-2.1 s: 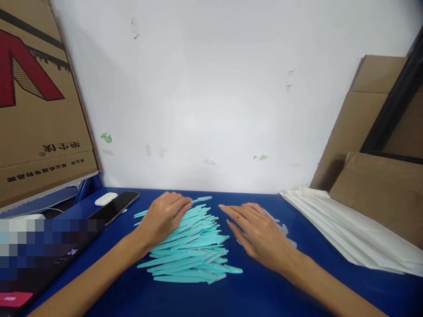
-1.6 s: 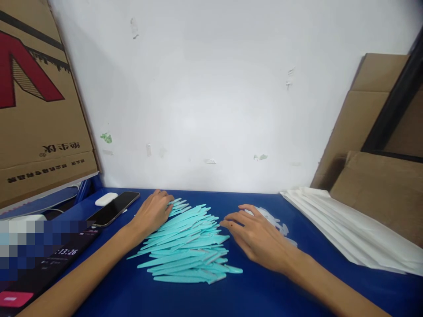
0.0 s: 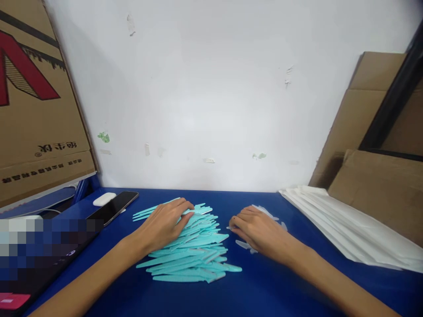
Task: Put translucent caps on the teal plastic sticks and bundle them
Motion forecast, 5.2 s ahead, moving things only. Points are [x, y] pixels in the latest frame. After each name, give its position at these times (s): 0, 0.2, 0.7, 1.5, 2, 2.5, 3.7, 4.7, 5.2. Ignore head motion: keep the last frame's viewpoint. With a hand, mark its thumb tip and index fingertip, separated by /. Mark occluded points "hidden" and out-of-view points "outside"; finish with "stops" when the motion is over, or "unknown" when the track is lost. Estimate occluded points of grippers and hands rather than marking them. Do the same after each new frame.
teal plastic stick: [185, 212] [191, 214] [204, 216] [201, 213] [165, 204] hidden hidden hidden hidden
translucent cap: [229, 228] [229, 217] [226, 218] [216, 211] [182, 199] stops
teal plastic stick: hidden hidden hidden hidden hidden hidden [178, 210] [202, 218] [202, 218]
left hand: [192, 214]/[194, 212] [195, 217]/[197, 216] [200, 219]/[202, 223] [198, 215]/[201, 214] [173, 204]/[174, 205] [182, 215]/[182, 219] [181, 209]/[180, 215] [198, 220]/[197, 229] [199, 221]/[196, 231]
right hand: [233, 228]/[234, 230] [232, 223]/[223, 215] [228, 218]/[233, 219] [228, 222]/[222, 213] [235, 222]/[224, 220] [238, 217]/[230, 216] [237, 223]/[224, 220] [235, 217]/[226, 213] [236, 217]/[226, 212]

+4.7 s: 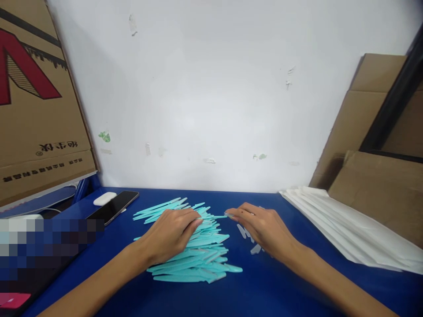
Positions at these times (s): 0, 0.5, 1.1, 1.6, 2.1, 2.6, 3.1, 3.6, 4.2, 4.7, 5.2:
teal plastic stick: [204, 218] [203, 218] [203, 231] [167, 198] hidden hidden hidden hidden hidden hidden hidden
translucent cap: [230, 215] [230, 214] [219, 230] [181, 191] hidden hidden hidden hidden hidden hidden hidden
teal plastic stick: hidden hidden hidden hidden hidden [179, 209] [185, 211] [204, 219] [203, 217] [166, 203] hidden
translucent cap: hidden hidden hidden hidden hidden hidden [235, 215] [227, 215] [219, 217] [182, 198] hidden
left hand: [200, 220]/[198, 230] [200, 221]/[197, 231] [207, 233]/[210, 237] [172, 197]/[174, 197] [185, 213]/[183, 215] [182, 208]/[183, 211] [193, 213]/[197, 210] [203, 224]/[210, 218] [202, 220]/[208, 218] [177, 203]/[180, 202] [179, 213]/[177, 223]
right hand: [236, 217]/[227, 213] [237, 217]/[227, 212] [236, 229]/[221, 228] [235, 221]/[224, 208] [236, 224]/[224, 218] [240, 226]/[243, 228] [238, 216]/[229, 210] [233, 212]/[234, 213] [227, 225]/[220, 218] [240, 215]/[233, 210] [250, 232]/[227, 218]

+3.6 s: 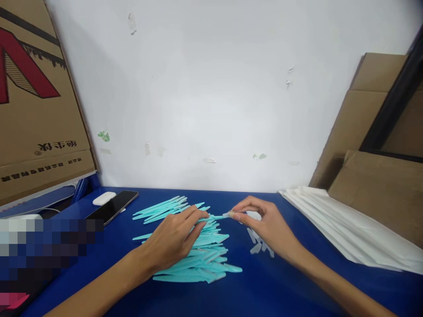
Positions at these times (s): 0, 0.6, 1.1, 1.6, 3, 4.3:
teal plastic stick: [204, 219] [203, 217] [166, 203] hidden hidden hidden
translucent cap: [227, 215] [219, 217] [182, 197] hidden hidden hidden
teal plastic stick: hidden hidden hidden [181, 213] [207, 216] [163, 202]
translucent cap: hidden hidden hidden hidden [233, 215] [180, 195]
left hand: [203, 224]/[210, 218] [202, 220]/[208, 218] [176, 203]/[180, 202] [178, 212]/[177, 223] [198, 217]/[202, 217] [171, 204]/[173, 207]
right hand: [233, 212]/[234, 213] [226, 225]/[220, 218] [240, 214]/[233, 210] [250, 232]/[227, 217] [233, 217]/[233, 214] [235, 219]/[230, 223]

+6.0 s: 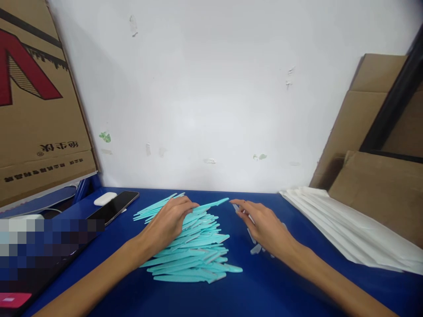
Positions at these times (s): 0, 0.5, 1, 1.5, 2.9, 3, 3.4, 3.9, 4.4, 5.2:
teal plastic stick: [204, 207] [206, 214] [209, 211] [207, 217] hidden hidden hidden hidden hidden hidden
translucent cap: [236, 208] [234, 208] [235, 209] [226, 220] hidden hidden hidden hidden hidden hidden
teal plastic stick: hidden hidden hidden hidden hidden hidden [175, 211] [177, 209] [203, 211] [209, 213]
left hand: [190, 208]/[200, 208] [195, 210]/[193, 219] [199, 213]/[193, 228] [202, 221]/[202, 230] [186, 214]/[186, 221] [187, 214]/[186, 221] [186, 216]/[186, 219] [184, 211]/[186, 216] [194, 213]/[199, 212] [196, 214]/[202, 213]
right hand: [241, 212]/[231, 203] [238, 206]/[239, 209] [237, 207]/[238, 211] [229, 220]/[230, 225] [233, 228]/[225, 229] [234, 228]/[224, 229] [233, 230]/[223, 227] [242, 227]/[222, 219] [235, 219]/[226, 206] [239, 218]/[232, 209]

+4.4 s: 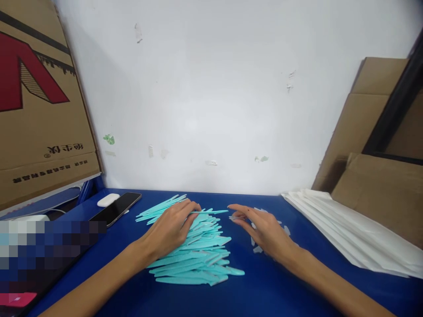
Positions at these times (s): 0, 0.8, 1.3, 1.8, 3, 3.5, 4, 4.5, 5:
teal plastic stick: [205, 212] [211, 215] [213, 215] [208, 223] hidden hidden hidden hidden hidden
translucent cap: [233, 217] [237, 214] [237, 215] [226, 225] hidden hidden hidden hidden hidden
teal plastic stick: hidden hidden hidden hidden [180, 210] [193, 206] [209, 217] [208, 224] [175, 198]
translucent cap: hidden hidden hidden hidden [245, 217] [237, 213] [233, 216] [225, 224] [191, 192]
left hand: [197, 214]/[202, 213] [198, 216]/[204, 214] [199, 216]/[205, 216] [205, 224]/[214, 223] [187, 216]/[186, 223] [189, 205]/[192, 209] [199, 216]/[204, 218] [205, 225]/[210, 228] [174, 198]/[176, 200]
right hand: [237, 221]/[228, 207] [241, 220]/[234, 210] [239, 220]/[234, 212] [235, 229]/[228, 225] [251, 215]/[240, 216] [239, 213]/[232, 210] [234, 218]/[229, 214] [232, 225]/[227, 223] [238, 216]/[230, 208]

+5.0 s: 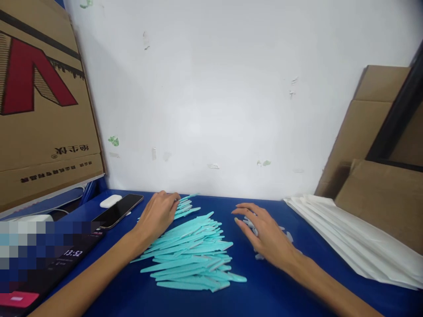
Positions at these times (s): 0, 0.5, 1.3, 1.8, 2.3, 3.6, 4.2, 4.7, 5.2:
teal plastic stick: [194, 221] [193, 220] [190, 214] [201, 214] [207, 219] [176, 199] hidden hidden hidden
translucent cap: hidden hidden hidden [240, 217] [237, 221] [193, 196] hidden hidden hidden
left hand: [177, 201]/[178, 202] [188, 219]/[189, 223] [185, 212]/[186, 219] [198, 216]/[201, 221] [203, 220]/[207, 225] [180, 199]/[181, 204] [191, 221]/[189, 224] [188, 218]/[188, 221] [185, 219]/[185, 226]
right hand: [241, 221]/[233, 213] [246, 222]/[240, 223] [247, 222]/[239, 219] [243, 218]/[235, 216] [240, 222]/[235, 223] [247, 219]/[237, 217] [247, 227]/[249, 231] [240, 220]/[243, 221] [239, 226]/[233, 222]

